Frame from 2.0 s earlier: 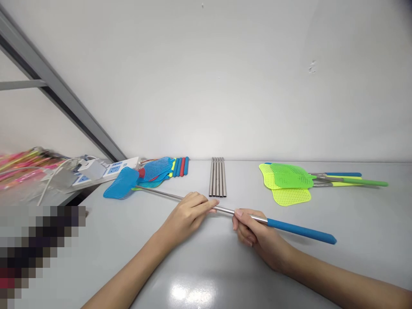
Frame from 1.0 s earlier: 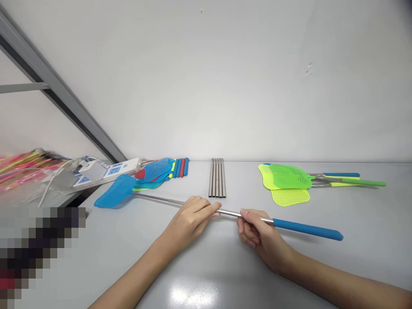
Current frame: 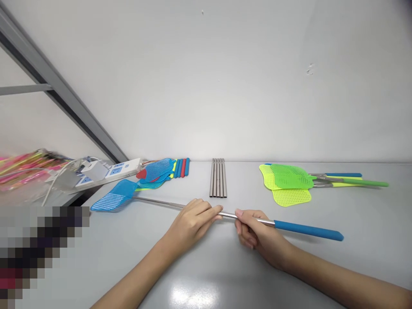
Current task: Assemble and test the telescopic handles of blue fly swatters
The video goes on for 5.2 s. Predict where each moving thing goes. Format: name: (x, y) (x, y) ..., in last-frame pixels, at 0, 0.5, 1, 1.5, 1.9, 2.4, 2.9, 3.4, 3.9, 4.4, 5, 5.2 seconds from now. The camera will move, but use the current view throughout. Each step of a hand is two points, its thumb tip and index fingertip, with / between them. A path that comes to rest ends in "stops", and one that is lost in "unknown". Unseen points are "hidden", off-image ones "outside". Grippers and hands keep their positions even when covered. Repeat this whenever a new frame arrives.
blue fly swatter with telescopic metal handle: (223, 214) (220, 211) (217, 209) (211, 208) (206, 208) (209, 206) (212, 207) (213, 209) (214, 211) (214, 211) (222, 211) (222, 211)
left hand: (217, 218)/(223, 209) (219, 214)/(216, 213) (217, 210)/(206, 215) (209, 207)/(200, 213) (202, 207)/(193, 213) (207, 206)/(201, 207) (207, 209)/(209, 207) (207, 211)/(211, 208) (207, 212)/(210, 212) (209, 212)/(212, 211) (210, 211)/(225, 205) (214, 210)/(221, 207)
right hand: (238, 211)/(242, 236) (239, 207)/(253, 230) (241, 206)/(256, 225) (242, 206)/(257, 223) (243, 206)/(259, 223) (245, 204)/(258, 224) (244, 203)/(258, 228) (242, 204)/(257, 231) (242, 204)/(257, 231) (243, 203)/(258, 231) (242, 204)/(251, 233) (241, 205)/(250, 232)

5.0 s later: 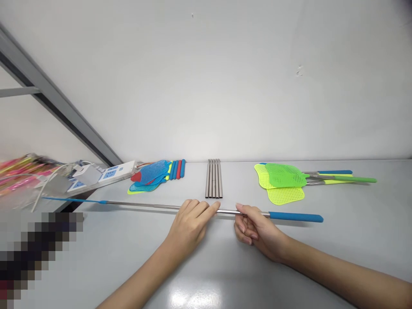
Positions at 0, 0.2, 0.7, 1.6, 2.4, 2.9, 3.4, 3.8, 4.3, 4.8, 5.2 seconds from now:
blue fly swatter with telescopic metal handle: (218, 211) (217, 212) (216, 212) (208, 211) (196, 210) (191, 209) (189, 207) (188, 207) (189, 204) stops
left hand: (206, 212)/(220, 205) (210, 211)/(217, 208) (212, 212)/(212, 209) (208, 213)/(198, 215) (197, 212)/(183, 215) (193, 212)/(176, 214) (188, 211)/(172, 213) (186, 209)/(171, 212) (186, 205)/(174, 209) (188, 204)/(181, 207) (186, 201)/(178, 205)
right hand: (237, 204)/(246, 232) (236, 205)/(245, 232) (235, 206)/(243, 234) (237, 207)/(251, 225) (240, 204)/(255, 223) (241, 203)/(257, 222) (244, 202)/(260, 221) (245, 201)/(262, 221) (245, 196)/(262, 217) (246, 193)/(267, 211) (246, 195)/(268, 212)

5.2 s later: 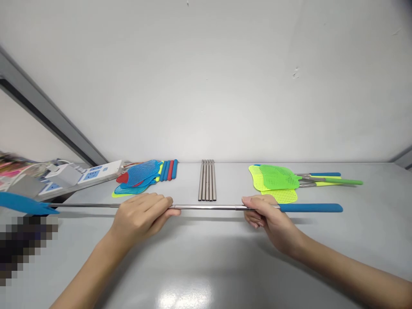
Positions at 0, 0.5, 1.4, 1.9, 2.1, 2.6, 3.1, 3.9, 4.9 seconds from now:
blue fly swatter with telescopic metal handle: (183, 207) (174, 199) (187, 207) (188, 218) (187, 219) (183, 217) (181, 215) (165, 213) (172, 210)
left hand: (177, 207)/(168, 211) (156, 201)/(151, 206) (185, 209)/(179, 207) (202, 220)/(196, 219) (203, 220)/(190, 225) (202, 220)/(183, 225) (200, 217)/(183, 223) (186, 213)/(169, 223) (175, 211)/(163, 218)
right hand: (242, 200)/(264, 217) (262, 189)/(287, 203) (256, 195)/(266, 217) (241, 208)/(258, 237) (243, 210)/(257, 239) (247, 212)/(266, 237) (245, 204)/(264, 228) (246, 204)/(262, 228) (261, 199)/(278, 223)

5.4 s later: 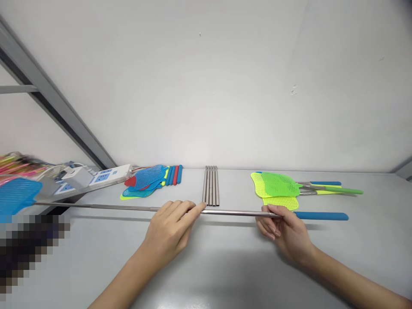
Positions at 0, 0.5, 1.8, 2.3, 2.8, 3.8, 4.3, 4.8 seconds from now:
blue fly swatter with telescopic metal handle: (190, 211) (204, 221) (248, 218) (277, 215) (343, 238) (329, 238) (340, 241) (341, 247)
left hand: (191, 214)/(205, 207) (205, 221)/(200, 224) (267, 228)/(248, 223) (214, 215)/(208, 214) (203, 204)/(211, 200) (210, 236)/(216, 235) (219, 240)/(226, 239) (226, 247)/(228, 245)
right hand: (268, 205)/(278, 232) (270, 208)/(280, 239) (263, 212)/(271, 244) (267, 209)/(267, 232) (270, 213)/(266, 225) (256, 224)/(252, 245) (255, 224)/(252, 267) (252, 228)/(252, 277)

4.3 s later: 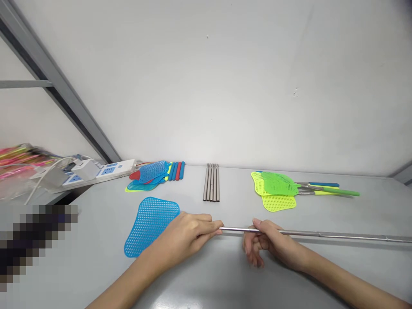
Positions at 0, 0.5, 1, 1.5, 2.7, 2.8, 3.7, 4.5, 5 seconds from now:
blue fly swatter with telescopic metal handle: (332, 235) (332, 240) (333, 240) (336, 243) (334, 241) (332, 243) (329, 229) (331, 223) (334, 224)
left hand: (218, 231)/(225, 232) (224, 238)/(227, 237) (228, 242)/(230, 239) (232, 245)/(232, 242) (205, 205)/(204, 188) (198, 196)/(196, 177) (199, 203)/(194, 202) (206, 212)/(201, 210) (215, 217)/(207, 209)
right hand: (253, 219)/(248, 258) (250, 222)/(248, 266) (249, 224)/(248, 274) (246, 226)/(241, 275) (253, 212)/(256, 240) (254, 211)/(256, 239) (251, 212)/(255, 241) (252, 213)/(269, 247) (252, 214)/(269, 248)

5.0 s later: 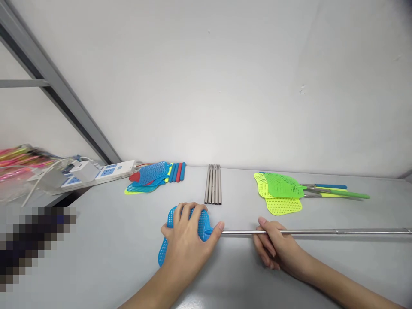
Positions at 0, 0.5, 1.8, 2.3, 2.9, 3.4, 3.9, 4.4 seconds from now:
blue fly swatter with telescopic metal handle: (346, 231) (352, 237) (349, 241) (340, 234) (336, 231) (340, 237) (337, 237) (335, 222)
left hand: (217, 221)/(208, 211) (219, 230)/(222, 212) (223, 230)/(227, 229) (215, 221)/(219, 220) (206, 230)/(216, 226) (211, 238)/(220, 233) (211, 232)/(221, 228) (195, 212)/(206, 208)
right hand: (256, 218)/(274, 254) (255, 218)/(271, 255) (255, 220)/(270, 253) (270, 211)/(285, 240) (265, 213)/(276, 244) (262, 217)/(272, 254) (259, 216)/(268, 249) (273, 209)/(286, 230)

